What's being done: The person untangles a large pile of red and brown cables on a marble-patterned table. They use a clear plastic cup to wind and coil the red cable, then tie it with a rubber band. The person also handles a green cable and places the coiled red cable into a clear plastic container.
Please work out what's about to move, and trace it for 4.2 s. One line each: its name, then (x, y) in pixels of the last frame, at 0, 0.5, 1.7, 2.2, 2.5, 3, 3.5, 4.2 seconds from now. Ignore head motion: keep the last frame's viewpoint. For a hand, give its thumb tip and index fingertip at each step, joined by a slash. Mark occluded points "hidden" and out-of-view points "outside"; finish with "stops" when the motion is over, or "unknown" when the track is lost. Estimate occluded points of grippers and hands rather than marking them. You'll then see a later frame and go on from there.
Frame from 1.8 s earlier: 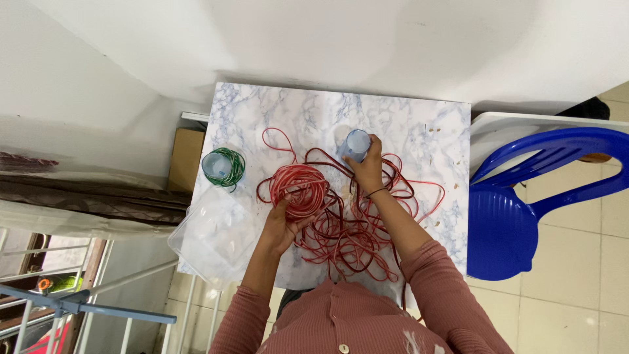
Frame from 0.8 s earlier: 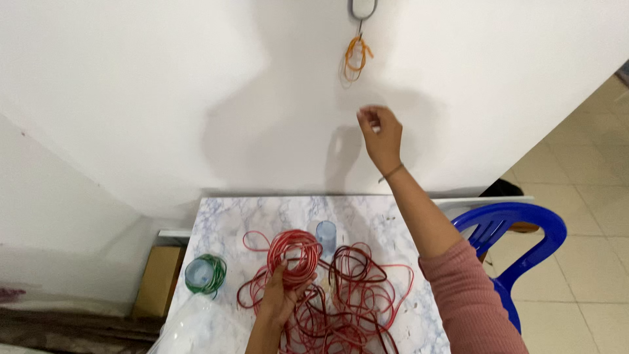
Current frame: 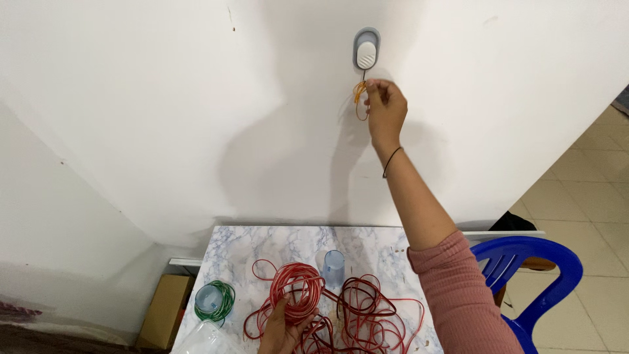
coiled red cable: (297, 288) (296, 297) (308, 302) (306, 303) (312, 309) (320, 321) (331, 324) (337, 341)
orange rubber band: (363, 95) (359, 99) (346, 280) (356, 292) (355, 305) (348, 320) (348, 316) hidden
left hand: (286, 295)/(295, 294) (285, 303)/(295, 300) (299, 312)/(299, 308) (297, 313)/(302, 303) (303, 317)/(302, 313) (311, 333)/(316, 321) (324, 333)/(329, 325) (322, 305)/(334, 307)
right hand: (370, 82)/(368, 87) (356, 100)/(357, 101) (354, 274)/(345, 271) (360, 299)/(350, 278) (355, 313)/(355, 288) (336, 329)/(343, 295) (347, 317)/(345, 299) (348, 323)/(339, 313)

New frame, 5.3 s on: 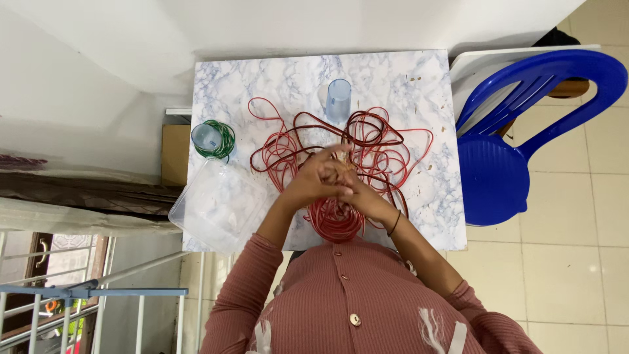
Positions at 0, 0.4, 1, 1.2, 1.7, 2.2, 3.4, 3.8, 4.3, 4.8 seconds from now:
coiled red cable: (336, 216) (341, 201) (353, 189) (352, 186) (343, 179) (327, 189) (315, 184) (315, 183) (324, 203) (330, 206)
orange rubber band: (337, 171) (334, 182) (347, 169) (346, 167) (339, 176) (328, 180) (313, 179) (314, 181) (324, 207) (323, 200)
left hand: (347, 191)/(348, 158) (333, 188)/(325, 173) (320, 176)/(311, 179) (320, 179)/(318, 184) (331, 181)/(315, 180) (320, 182)/(314, 168) (305, 180)/(307, 165) (302, 171)/(302, 164) (300, 169)/(316, 173) (324, 179)/(320, 163)
right hand: (338, 195)/(334, 169) (353, 184)/(347, 169) (377, 166)/(364, 156) (373, 163)/(363, 157) (358, 172)/(357, 152) (342, 188)/(337, 162) (321, 175)/(316, 167) (328, 176)/(327, 160) (336, 194)/(315, 191) (321, 206)/(315, 194)

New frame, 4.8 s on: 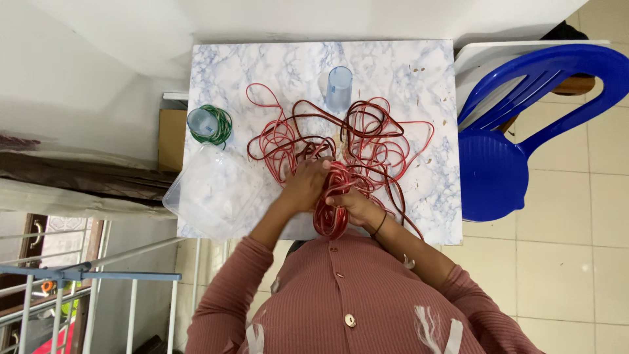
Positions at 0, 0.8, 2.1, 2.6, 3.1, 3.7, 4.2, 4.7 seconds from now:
coiled red cable: (334, 200) (342, 175) (332, 209) (326, 204) (326, 204) (322, 208) (315, 197) (273, 195)
orange rubber band: (328, 192) (327, 180) (332, 206) (328, 202) (319, 197) hidden hidden hidden
left hand: (331, 171)/(328, 155) (350, 196)/(326, 157) (330, 213)/(331, 191) (321, 204)/(325, 192) (326, 208)/(320, 186) (316, 197)/(322, 181) (304, 192)/(305, 181) (268, 200)/(253, 183)
right hand: (325, 199)/(320, 186) (344, 171)/(329, 174) (335, 192)/(327, 169) (330, 198)/(327, 177) (333, 194)/(328, 183) (328, 205)/(322, 169) (329, 193)/(336, 167) (280, 189)/(275, 173)

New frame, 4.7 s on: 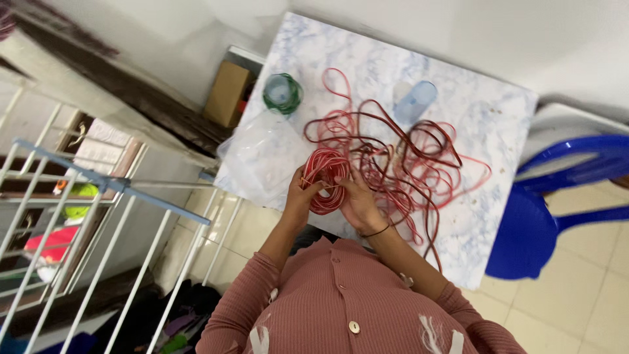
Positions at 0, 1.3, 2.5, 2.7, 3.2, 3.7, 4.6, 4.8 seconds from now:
coiled red cable: (325, 181) (265, 171) (276, 171) (280, 171) (284, 176) stops
translucent blue plastic cup: (279, 90) (279, 90) (279, 90) (279, 90) (279, 90) (314, 102) stops
coiled green cable: (282, 93) (282, 93) (282, 93) (282, 93) (282, 93) (317, 107) (322, 101) (321, 97)
clear plastic container: (263, 156) (265, 156) (273, 157) (274, 156) (288, 164) stops
left hand: (322, 184)/(313, 162) (241, 167)/(231, 156) (260, 169)/(257, 162) (269, 160)/(264, 157) (288, 91)/(265, 80) (322, 98)/(307, 101) (323, 98)/(309, 89) (319, 90)/(311, 85)
right hand: (339, 179)/(338, 162) (271, 174)/(268, 151) (281, 172)/(285, 153) (286, 175)/(290, 151) (332, 162)/(336, 147) (337, 117)/(346, 112) (331, 101)/(331, 102) (331, 100)/(331, 98)

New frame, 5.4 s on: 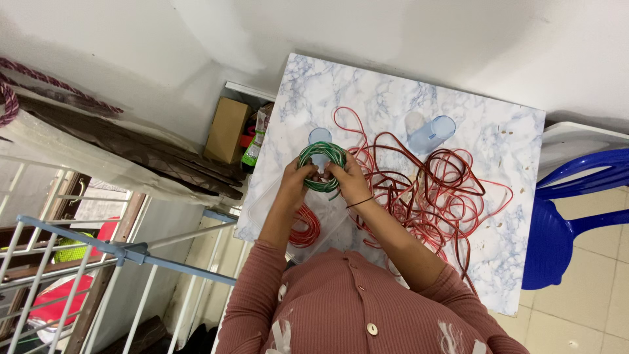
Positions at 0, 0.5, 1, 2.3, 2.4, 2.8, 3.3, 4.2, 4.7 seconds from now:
coiled red cable: (303, 225) (303, 225) (303, 225) (303, 225) (303, 225) (300, 219) (306, 225) (242, 215) (238, 224)
coiled green cable: (322, 166) (314, 185) (330, 193) (334, 202) (345, 197) (340, 179) (324, 182) (341, 185) (331, 191)
clear plastic container: (313, 216) (313, 216) (313, 216) (313, 216) (313, 216) (313, 216) (313, 216) (283, 206) (281, 211)
left hand: (314, 167)/(314, 162) (308, 189)/(309, 171) (339, 208)/(335, 179) (350, 212)/(338, 194) (332, 213)/(319, 184) (302, 220)/(283, 199) (294, 206)/(296, 201) (240, 217)/(240, 208) (238, 222)/(243, 213)
right hand: (327, 164)/(326, 155) (327, 191)/(327, 160) (321, 227)/(343, 179) (334, 227)/(337, 207) (341, 219)/(346, 196) (335, 202)/(354, 183) (330, 202)/(338, 177) (324, 200)/(327, 194) (318, 210)/(321, 204)

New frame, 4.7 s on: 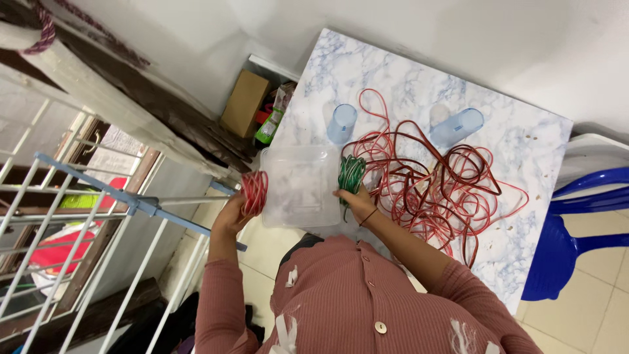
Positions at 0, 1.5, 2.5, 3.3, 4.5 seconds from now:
coiled red cable: (254, 193) (352, 35) (291, 188) (291, 185) (296, 182)
coiled green cable: (351, 175) (456, 68) (336, 175) (309, 167) (303, 180)
clear plastic container: (300, 186) (391, 46) (375, 76) stops
left hand: (254, 191)/(259, 184) (342, 52)/(347, 46) (291, 182)/(287, 162) (275, 183)/(275, 184) (301, 172)/(301, 161)
right hand: (335, 192)/(339, 186) (431, 66)/(444, 68) (330, 196)/(349, 165) (303, 187)/(321, 161) (304, 199)/(312, 171)

